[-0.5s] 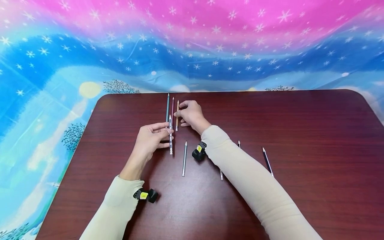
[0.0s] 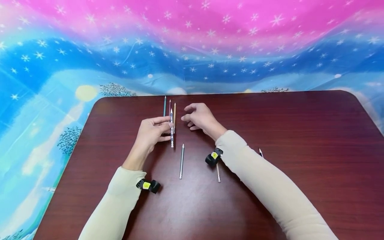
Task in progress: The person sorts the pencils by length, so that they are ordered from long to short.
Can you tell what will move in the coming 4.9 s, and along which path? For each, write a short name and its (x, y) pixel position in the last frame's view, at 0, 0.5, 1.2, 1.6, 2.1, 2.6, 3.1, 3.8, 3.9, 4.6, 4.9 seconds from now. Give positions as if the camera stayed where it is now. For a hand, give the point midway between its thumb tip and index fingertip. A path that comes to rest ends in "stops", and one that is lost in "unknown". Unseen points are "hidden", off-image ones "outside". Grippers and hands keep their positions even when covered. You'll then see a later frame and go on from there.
dark blue pencil: (172, 129) (178, 121) (184, 118) (184, 118) (184, 118) (184, 119) (182, 118) stops
left hand: (174, 120) (179, 113) (186, 112) (186, 113) (186, 113) (187, 115) (184, 116) stops
right hand: (184, 114) (201, 118) (231, 126) (231, 126) (235, 127) (238, 128) (239, 129) stops

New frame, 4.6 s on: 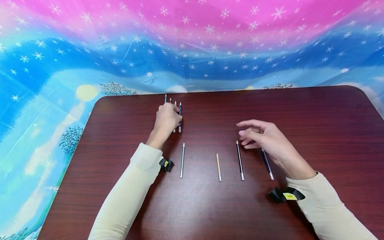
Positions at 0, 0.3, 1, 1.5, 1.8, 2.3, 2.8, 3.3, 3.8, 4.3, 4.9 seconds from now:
left hand: (183, 114) (182, 113) (182, 113) (183, 113) (183, 113) (181, 114) (178, 126) (180, 141) (179, 151) (181, 154) (186, 157)
right hand: (241, 130) (241, 130) (241, 130) (242, 130) (242, 130) (243, 131) (250, 132) (257, 138) (252, 147) (250, 153) (241, 158)

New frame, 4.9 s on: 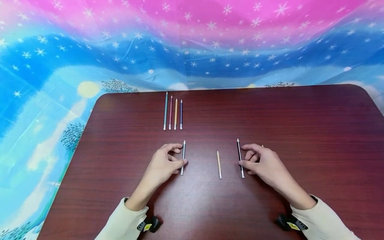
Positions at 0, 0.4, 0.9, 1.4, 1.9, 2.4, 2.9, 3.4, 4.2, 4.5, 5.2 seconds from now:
black pencil: (241, 158) (240, 158) (239, 158) (241, 157) (243, 157) (241, 156) (234, 150) (222, 140) (199, 119) (193, 116) (187, 114)
left hand: (187, 154) (189, 155) (190, 155) (189, 154) (186, 154) (183, 154) (182, 150) stops
right hand: (242, 157) (240, 155) (238, 155) (242, 154) (244, 154) (241, 153) (234, 146) (223, 136) (199, 116) (194, 113) (187, 111)

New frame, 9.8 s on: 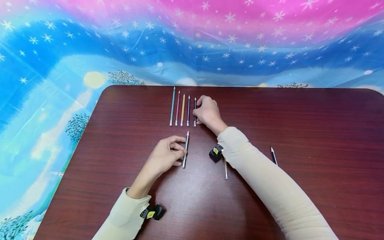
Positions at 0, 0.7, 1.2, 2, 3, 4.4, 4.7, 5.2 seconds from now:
black pencil: (195, 112) (195, 112) (203, 108) stops
short teal pencil: (186, 149) (186, 150) (187, 140) (203, 114) (206, 113) (202, 112) stops
left hand: (188, 147) (188, 147) (189, 137) (204, 112) (208, 109) (203, 108) stops
right hand: (198, 108) (197, 108) (197, 108) (222, 111) (234, 116) stops

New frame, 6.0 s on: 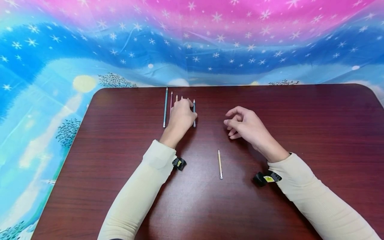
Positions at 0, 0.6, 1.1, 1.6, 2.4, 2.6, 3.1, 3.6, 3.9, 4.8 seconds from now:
short yellow pencil: (220, 165) (220, 165) (220, 165) (220, 165) (220, 165) (220, 165) (221, 164) (219, 163) (219, 163) (204, 158)
short dark navy pencil: hidden hidden (270, 163) (270, 163) (270, 163) (270, 163) (270, 162) (269, 162) (269, 161) (254, 153)
left hand: (197, 108) (196, 109) (197, 107) (203, 124) (217, 162) (219, 163) (224, 164) (222, 164) (221, 166) (206, 159)
right hand: (227, 119) (227, 119) (230, 117) (243, 123) (269, 152) (271, 155) (268, 158) (268, 159) (269, 158) (256, 150)

